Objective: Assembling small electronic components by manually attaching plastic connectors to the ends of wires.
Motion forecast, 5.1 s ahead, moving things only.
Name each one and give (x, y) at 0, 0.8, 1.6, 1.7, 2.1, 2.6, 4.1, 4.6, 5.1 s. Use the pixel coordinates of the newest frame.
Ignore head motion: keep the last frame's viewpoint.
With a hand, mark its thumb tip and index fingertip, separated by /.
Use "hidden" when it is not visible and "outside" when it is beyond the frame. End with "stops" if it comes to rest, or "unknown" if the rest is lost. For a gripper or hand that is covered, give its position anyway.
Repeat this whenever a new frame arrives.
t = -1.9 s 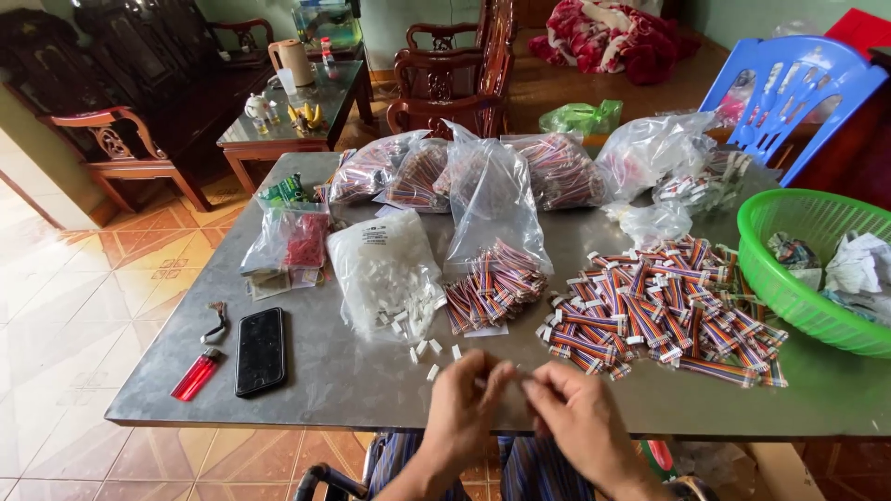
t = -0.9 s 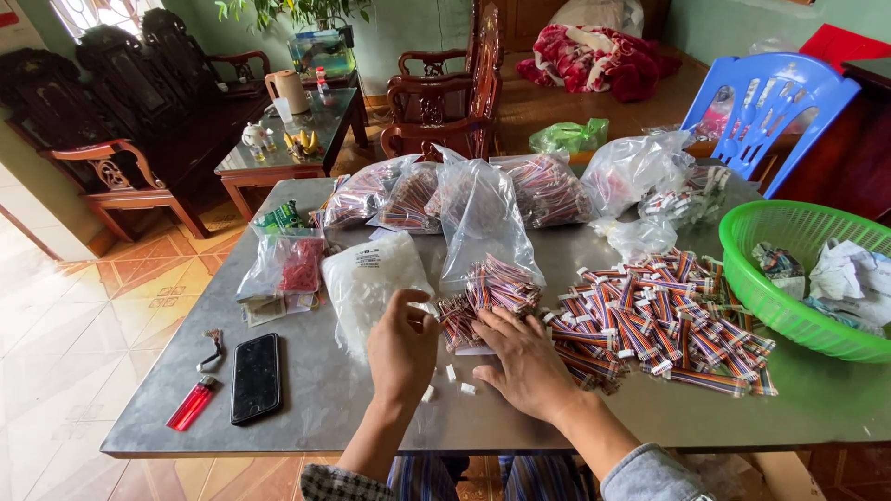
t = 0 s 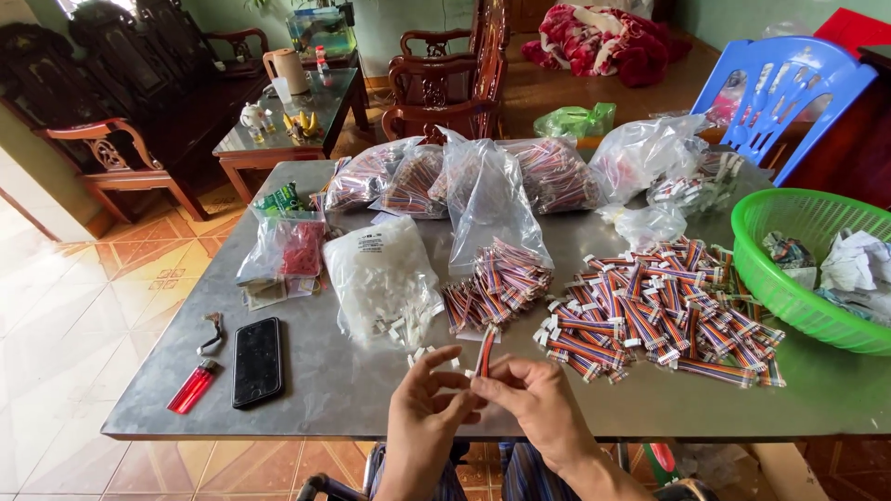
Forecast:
multicolored ribbon cable: (484, 355) (506, 412) (504, 430) (506, 432) (505, 428) (525, 399) (515, 402) (517, 409) (514, 409)
small white plastic connector: (472, 375) (472, 375) (472, 375) (472, 375) (472, 375) (472, 375) (498, 394) (503, 405) (500, 404)
left hand: (478, 389)/(463, 351) (506, 452)/(493, 389) (505, 424)/(499, 429) (510, 427)/(500, 433) (504, 415)/(501, 425) (479, 389)/(478, 364) (497, 392)/(504, 386) (498, 406)/(505, 392) (504, 402)/(508, 398)
right hand: (472, 387)/(469, 390) (500, 401)/(495, 400) (502, 436)/(517, 457) (505, 440)/(521, 460) (504, 430)/(523, 452) (523, 401)/(523, 422) (516, 402)/(525, 425) stops

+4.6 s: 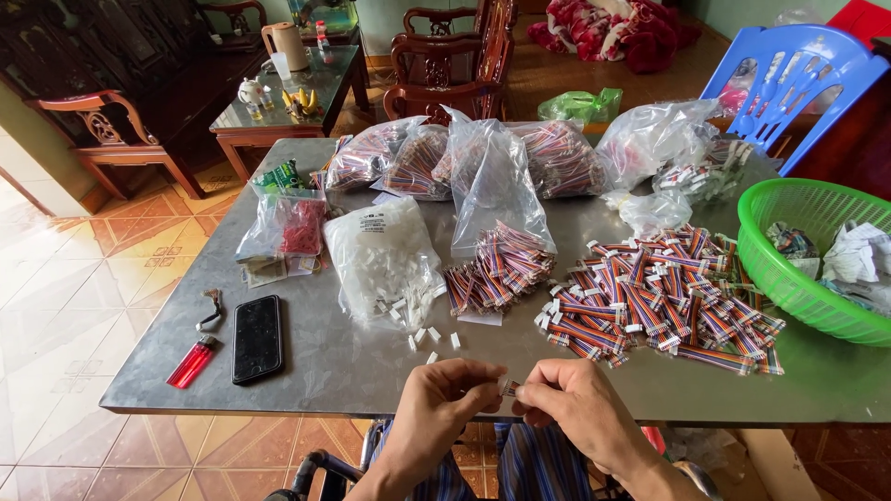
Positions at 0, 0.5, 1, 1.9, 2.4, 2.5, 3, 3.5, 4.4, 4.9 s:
multicolored ribbon cable: (518, 390) (514, 390) (517, 390) (520, 388) (513, 385) (510, 387) (501, 389) (502, 387) (581, 328) (579, 332)
left hand: (499, 387)/(506, 373) (504, 383)/(508, 379) (502, 388)/(506, 379) (501, 383)/(507, 373) (491, 375)/(503, 364) (492, 374)/(500, 387) (496, 382)/(501, 393) (494, 375)/(499, 392) (498, 271)/(493, 280) (485, 320)/(487, 318)
right hand: (518, 390)/(523, 414) (517, 387)/(524, 411) (514, 389)/(524, 409) (511, 397)/(523, 415) (510, 390)/(513, 407) (504, 392)/(509, 409) (502, 391)/(499, 404) (499, 394)/(491, 405) (569, 332)/(575, 316) (518, 335)/(506, 340)

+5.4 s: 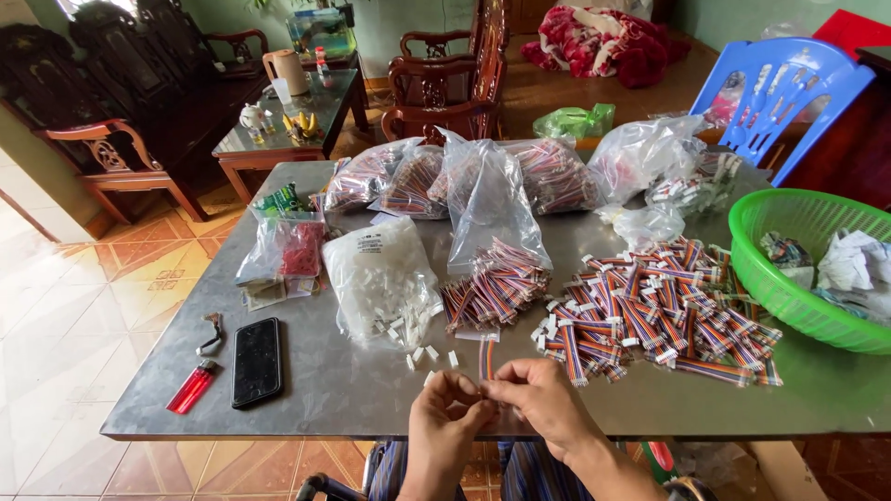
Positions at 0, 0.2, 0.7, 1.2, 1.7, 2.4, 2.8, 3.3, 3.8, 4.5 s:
multicolored ribbon cable: (486, 362) (489, 375) (487, 375) (493, 398) (494, 410) (488, 412) (502, 396) (500, 394) (503, 396) (511, 403)
small white plastic connector: (429, 377) (429, 377) (429, 377) (429, 377) (429, 377) (429, 377) (451, 382) (482, 388) (487, 390) (496, 400)
left hand: (493, 403)/(475, 394) (485, 406)/(468, 392) (486, 407)/(464, 391) (494, 430)/(473, 399) (493, 408)/(489, 412) (482, 394)/(481, 411) (433, 378)/(428, 382) (476, 383)/(486, 383) (482, 384)/(491, 378) (489, 400)/(497, 388)
right hand: (483, 388)/(488, 397) (482, 381)/(487, 383) (477, 404)/(475, 404) (485, 409)/(482, 404) (480, 422)/(473, 430) (487, 412)/(478, 415) (500, 397)/(499, 412) (504, 399)/(500, 406) (505, 398)/(503, 410) (511, 402)/(518, 426)

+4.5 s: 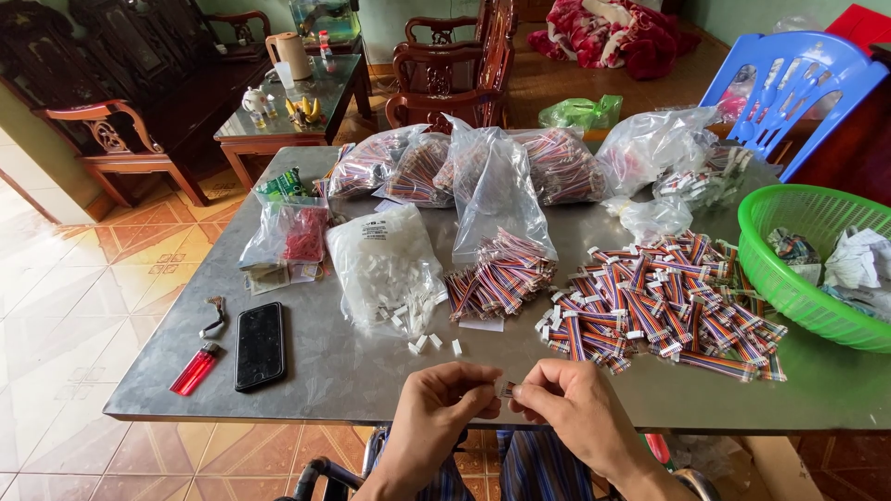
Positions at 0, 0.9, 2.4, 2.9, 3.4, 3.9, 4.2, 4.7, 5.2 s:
multicolored ribbon cable: (515, 391) (516, 389) (510, 391) (500, 395) (501, 394) (502, 389) (505, 385) (558, 357) (552, 359)
small white plastic connector: (501, 387) (498, 387) (496, 388) (489, 393) hidden hidden hidden (550, 346) (541, 348)
left hand: (494, 387)/(502, 375) (495, 386)/(502, 377) (490, 388)/(502, 379) (485, 379)/(490, 393) (496, 388)/(499, 406) (495, 378)/(495, 403) (495, 370)/(494, 392) (536, 334)/(510, 295) (476, 301)/(482, 312)
right hand: (516, 389)/(522, 413) (506, 396)/(517, 410) (506, 398)/(507, 415) (495, 403)/(491, 405) (502, 397)/(497, 408) (497, 392)/(488, 403) (503, 393)/(500, 410) (548, 362)/(546, 380) (542, 366)/(543, 383)

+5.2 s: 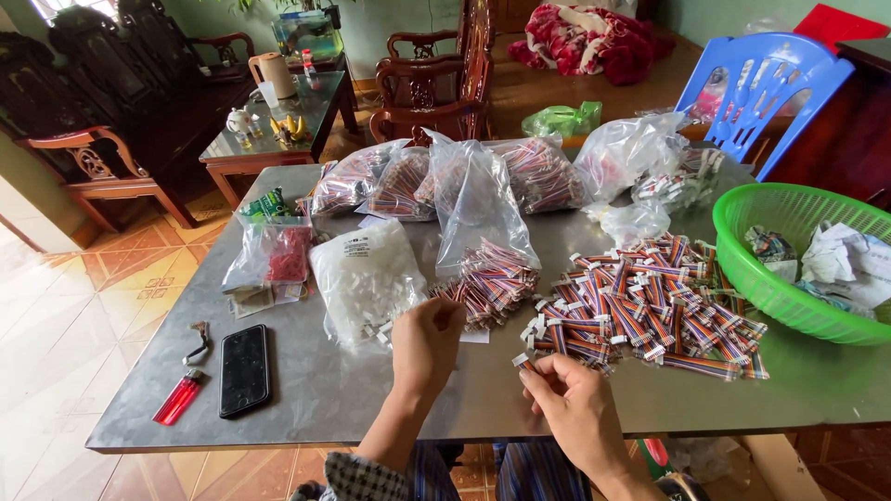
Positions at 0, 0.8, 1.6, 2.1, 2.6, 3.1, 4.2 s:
multicolored ribbon cable: (533, 369) (488, 377) hidden hidden hidden hidden hidden
multicolored ribbon cable: (454, 299) (470, 344) (457, 339) (460, 349) (481, 394) (481, 408) (507, 385)
left hand: (456, 314)/(463, 325) (474, 368)/(476, 382) (423, 353)/(433, 348) (459, 391)/(445, 356) (478, 427)/(464, 376) (479, 408)/(474, 414) (447, 366)/(434, 353)
right hand: (524, 376)/(525, 393) (480, 387)/(481, 395) (483, 369)/(480, 348) (452, 387)/(447, 383) (473, 399)/(471, 400) (471, 422)/(464, 429) (505, 390)/(500, 399)

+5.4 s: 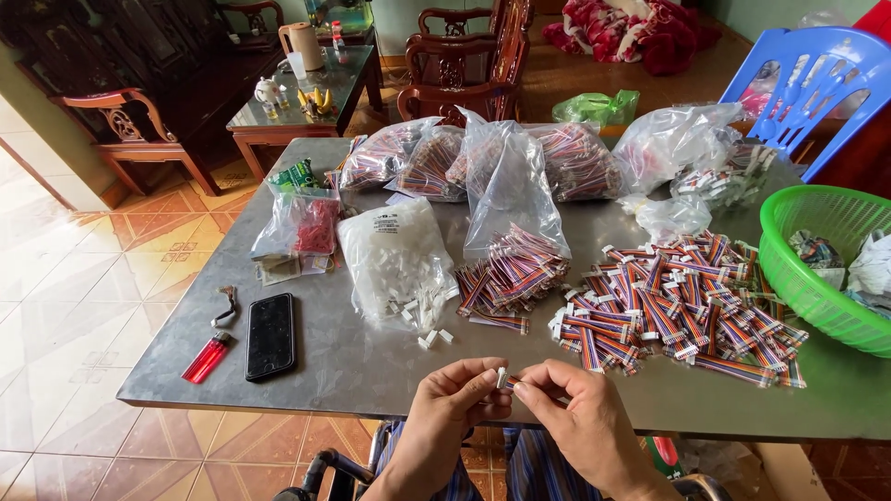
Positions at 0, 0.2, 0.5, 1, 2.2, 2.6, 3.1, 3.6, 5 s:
left hand: (496, 374)/(507, 365) (497, 374)/(508, 367) (501, 377)/(510, 371) (501, 381)/(508, 375) (506, 384)/(514, 377) (508, 384)/(516, 377) (510, 386)/(515, 376) (506, 385)/(514, 375) (501, 375)/(507, 388)
right hand: (517, 387)/(514, 398) (517, 387)/(514, 397) (519, 390)/(527, 408) (522, 391)/(535, 416) (525, 389)/(523, 405) (524, 389)/(531, 408) (517, 397)/(528, 415) (519, 396)/(528, 414) (507, 401)/(503, 400)

